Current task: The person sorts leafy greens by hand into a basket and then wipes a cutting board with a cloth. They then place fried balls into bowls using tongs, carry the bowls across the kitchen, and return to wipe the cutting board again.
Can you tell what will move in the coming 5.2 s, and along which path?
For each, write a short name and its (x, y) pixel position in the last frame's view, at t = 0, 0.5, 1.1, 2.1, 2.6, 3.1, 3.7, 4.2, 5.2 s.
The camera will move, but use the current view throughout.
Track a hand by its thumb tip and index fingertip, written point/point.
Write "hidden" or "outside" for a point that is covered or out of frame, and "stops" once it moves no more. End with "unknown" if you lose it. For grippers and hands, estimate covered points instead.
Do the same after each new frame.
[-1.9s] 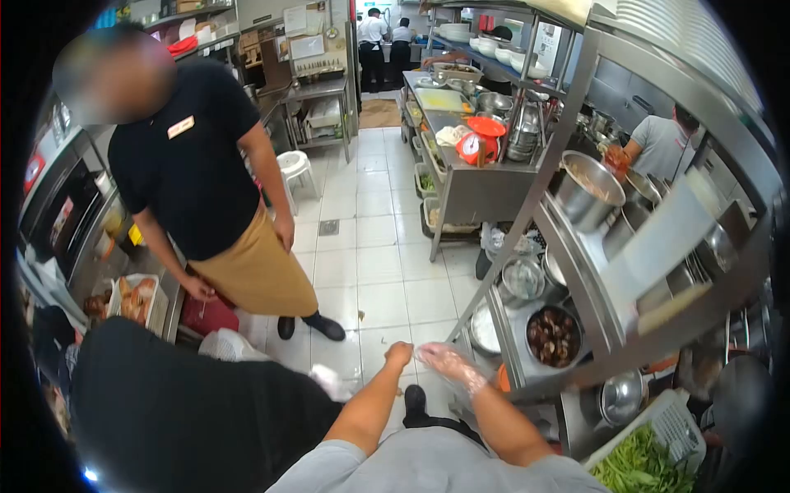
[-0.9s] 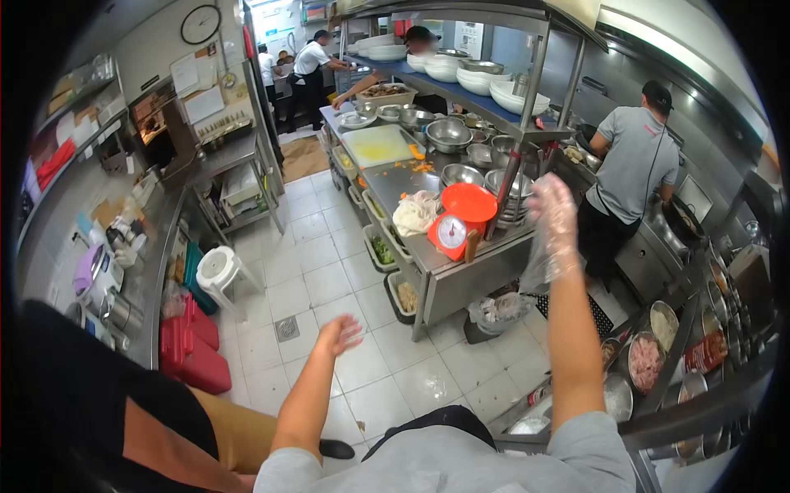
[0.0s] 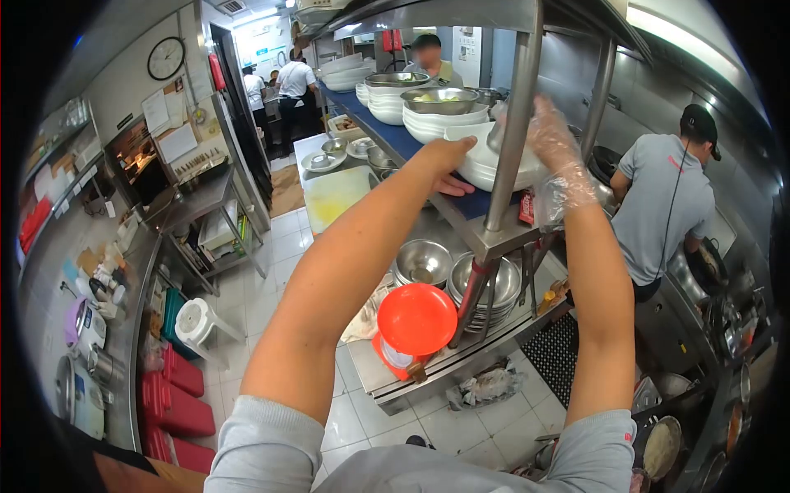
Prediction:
white square bowl: (489, 145) (491, 141) (346, 203) outside outside hidden hidden hidden hidden
white square bowl: (489, 160) (490, 158) (357, 214) outside outside hidden hidden hidden hidden
small metal cup: (502, 133) (557, 103) (498, 162) hidden hidden hidden hidden hidden hidden
left hand: (477, 141)/(461, 154) (456, 153)/(459, 154) (316, 230)/(325, 214) outside outside unknown
right hand: (499, 120)/(517, 90) (558, 86)/(582, 70) (495, 139)/(520, 115) outside outside unknown

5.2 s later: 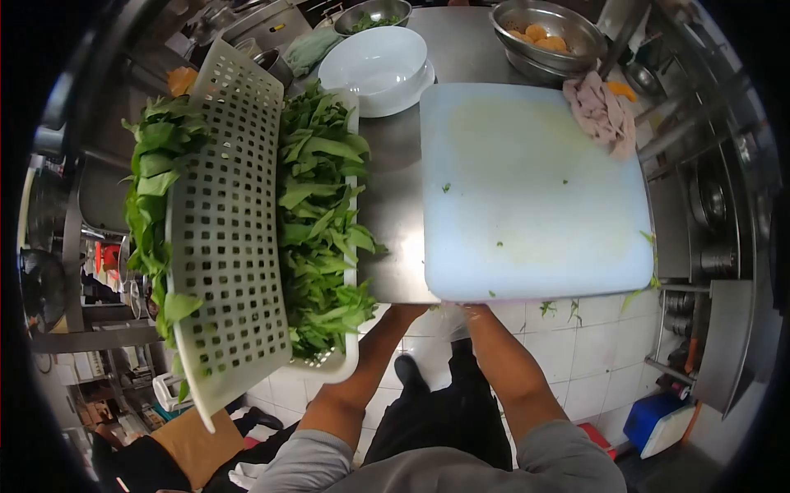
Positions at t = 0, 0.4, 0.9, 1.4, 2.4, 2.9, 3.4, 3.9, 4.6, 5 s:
white square bowl: hidden hidden hidden hidden hidden hidden (384, 321) (426, 392) (532, 229) (526, 202)
white square bowl: hidden hidden hidden hidden hidden hidden (384, 322) (426, 391) (523, 234) (520, 206)
pink cloth: (601, 112) (601, 112) (601, 112) (601, 112) (601, 112) (592, 104) (591, 118) (627, 125) (637, 110) (665, 121)
left hand: (438, 284)/(433, 262) (419, 286)/(413, 271) (394, 295)/(393, 287) (380, 305)/(383, 298) (354, 296)/(363, 287) (338, 294)/(353, 280) (352, 338)/(352, 325) (398, 415)/(399, 394) (493, 268)/(486, 244) (459, 216)/(448, 193)
right hand: (440, 272)/(448, 260) (445, 253)/(450, 243) (445, 251)/(449, 244) (448, 254)/(450, 251) (534, 345)/(509, 325) (581, 109)/(587, 94) (596, 115)/(596, 95) (609, 62)/(612, 55) (627, 67)/(623, 58) (674, 60)/(672, 73)

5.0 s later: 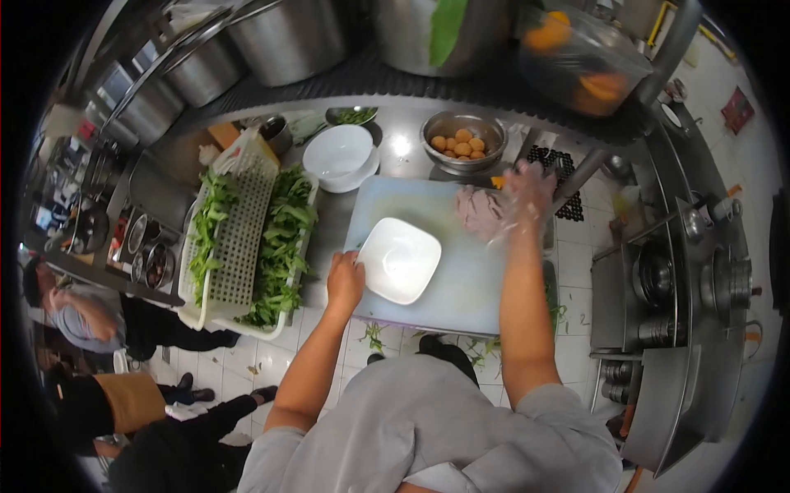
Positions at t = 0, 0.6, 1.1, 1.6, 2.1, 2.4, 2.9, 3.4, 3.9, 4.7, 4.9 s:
white square bowl: (399, 260) (388, 216) (425, 187) (434, 185) (418, 196) (415, 196) stops
metal tongs: hidden (521, 148) (522, 200) (517, 234) (501, 233) (502, 234) (498, 231) (499, 215) (462, 139) (448, 168) (469, 141)
left hand: (355, 261)/(353, 248) (348, 225)/(349, 221) (382, 180)/(389, 156) (389, 178)/(395, 164) (406, 199)/(407, 187) (416, 216)/(411, 214) (401, 214)/(402, 213) (402, 197)/(400, 194) (328, 408)/(322, 415) (312, 407)/(313, 405) (317, 407)/(319, 405)
right hand: (528, 160)/(545, 168) (526, 144)/(523, 142) (516, 250)/(506, 227) (525, 274)/(506, 261) (503, 264)/(489, 251) (503, 267)/(489, 256) (500, 261)/(487, 252) (511, 235)/(498, 231) (460, 139)/(466, 127) (467, 183)/(471, 169) (484, 137)/(494, 131)

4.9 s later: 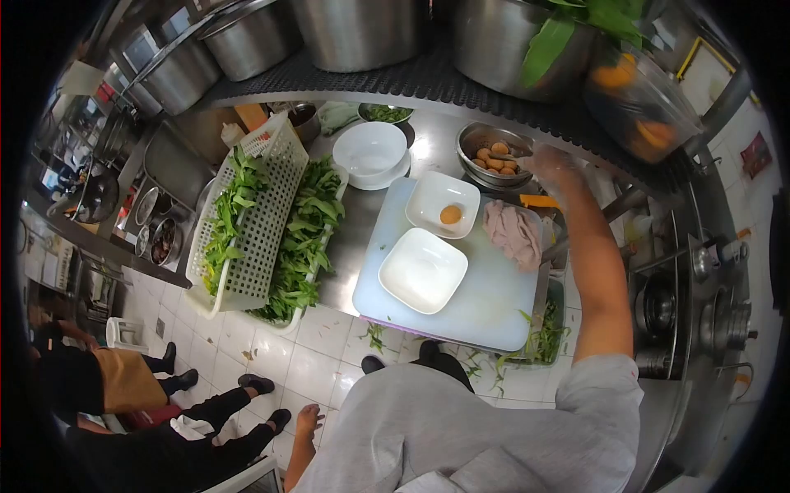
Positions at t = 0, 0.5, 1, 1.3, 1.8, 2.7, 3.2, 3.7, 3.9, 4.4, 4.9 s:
metal tongs: (509, 158) (513, 163) (482, 178) (492, 155) (464, 157) (496, 156) (470, 156) (492, 161) (497, 168) (460, 238) (504, 154)
fried ball: hidden hidden hidden hidden (444, 150) (433, 215) stops
fried ball: hidden hidden hidden hidden hidden hidden hidden hidden hidden (429, 240) (428, 276)
left hand: (316, 404)/(318, 401) (328, 424)/(330, 420) (316, 405)/(319, 403) (323, 414)/(324, 410) (326, 422)/(329, 420) (326, 418)/(328, 416) (319, 399)/(322, 398) (328, 420)/(330, 418) (328, 416)/(330, 414) (324, 406)/(326, 404) (318, 402)/(320, 399)
right hand: (525, 156)/(534, 151) (517, 163)/(528, 155) (497, 181)/(505, 176) (501, 152)/(510, 143) (487, 162)/(483, 158) (498, 158)/(509, 152) (485, 170)/(490, 158) (503, 162)/(508, 160) (501, 169)/(506, 162) (490, 227)/(493, 223) (507, 155)/(520, 148)

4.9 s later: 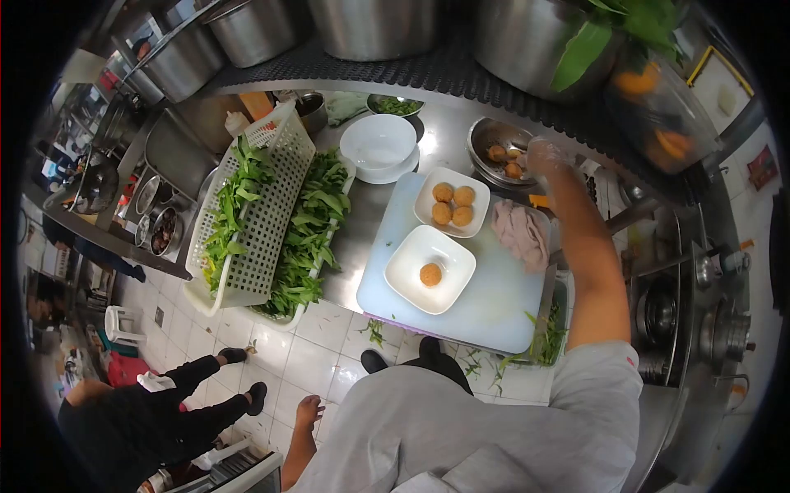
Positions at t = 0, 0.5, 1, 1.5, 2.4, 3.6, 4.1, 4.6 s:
metal tongs: (516, 153) (477, 175) (514, 144) (513, 148) (519, 173) (589, 175) (570, 199) hidden
fried ball: (441, 213) (441, 213) (441, 213) (441, 213) (441, 213) (441, 213) (441, 213) (454, 205)
fried ball: (431, 274) (431, 274) (431, 274) (431, 274) (431, 274) (431, 274) (431, 274) (428, 294)
fried ball: hidden (443, 175) (415, 278) (415, 278) (415, 278) (415, 278) (415, 278) (411, 287)
fried ball: hidden hidden (511, 155) (498, 140) (425, 260) (425, 260) (425, 260) (414, 265)
fried ball: hidden hidden (512, 170) (512, 170) (510, 169) (443, 261) stops
left hand: (317, 397)/(320, 395) (331, 419)/(333, 416) (322, 393)/(324, 391) (330, 422)/(333, 419) (326, 416)/(327, 413) (337, 381)/(339, 378) (373, 297)/(377, 290) (398, 288)/(399, 281)
right hand: (520, 154)/(533, 148) (507, 180)/(511, 172) (529, 146)/(533, 144) (527, 157)/(537, 154) (529, 168)/(541, 162) (601, 180)/(588, 164) (517, 195)/(511, 194) (478, 209)/(476, 208)

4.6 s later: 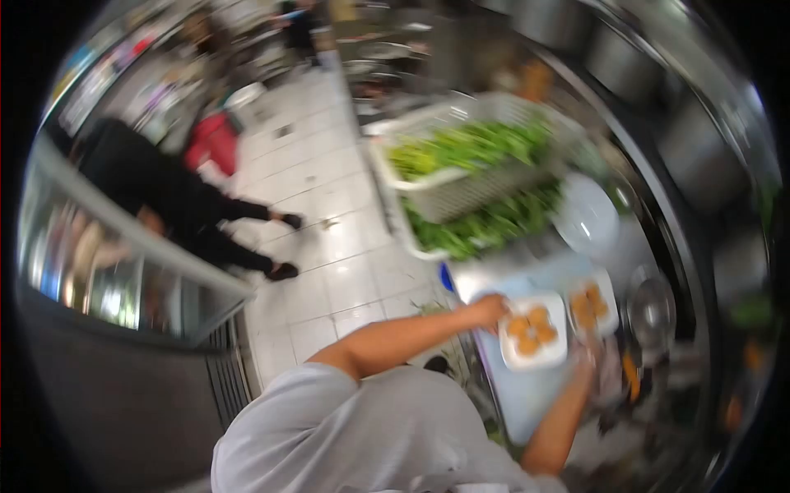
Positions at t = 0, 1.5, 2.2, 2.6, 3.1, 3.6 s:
white square bowl: (591, 304) (294, 147) (287, 91) (304, 84) (280, 95) (236, 94)
white square bowl: (533, 332) (261, 216) (274, 137) (276, 118) (244, 131) (210, 128)
fried ball: (588, 320) (299, 150) (289, 93) (308, 85) (284, 94) (238, 92)
fried ball: (600, 309) (297, 139) (289, 86) (308, 80) (282, 91) (237, 90)
fried ball: (580, 304) (289, 154) (283, 96) (301, 89) (277, 99) (233, 96)
fried ball: (592, 293) (287, 144) (281, 90) (301, 84) (275, 95) (231, 93)
fried ball: (528, 345) (258, 207) (266, 123) (269, 105) (246, 116) (208, 112)
fried ball: (517, 328) (243, 209) (255, 125) (259, 107) (238, 117) (203, 114)
fried ball: (537, 317) (240, 194) (254, 115) (258, 100) (232, 115) (198, 111)
fried ball: (546, 334) (261, 201) (272, 121) (273, 104) (241, 121) (205, 116)
left hand: (502, 316)/(506, 313) (242, 226)/(248, 226) (255, 142)/(259, 143) (259, 123)/(262, 123) (238, 130)/(237, 133) (205, 124)/(203, 127)
right hand: (589, 325)/(588, 322) (303, 144)/(305, 149) (291, 87)/(293, 92) (309, 81)/(310, 85) (287, 90)/(288, 94) (241, 87)/(242, 91)

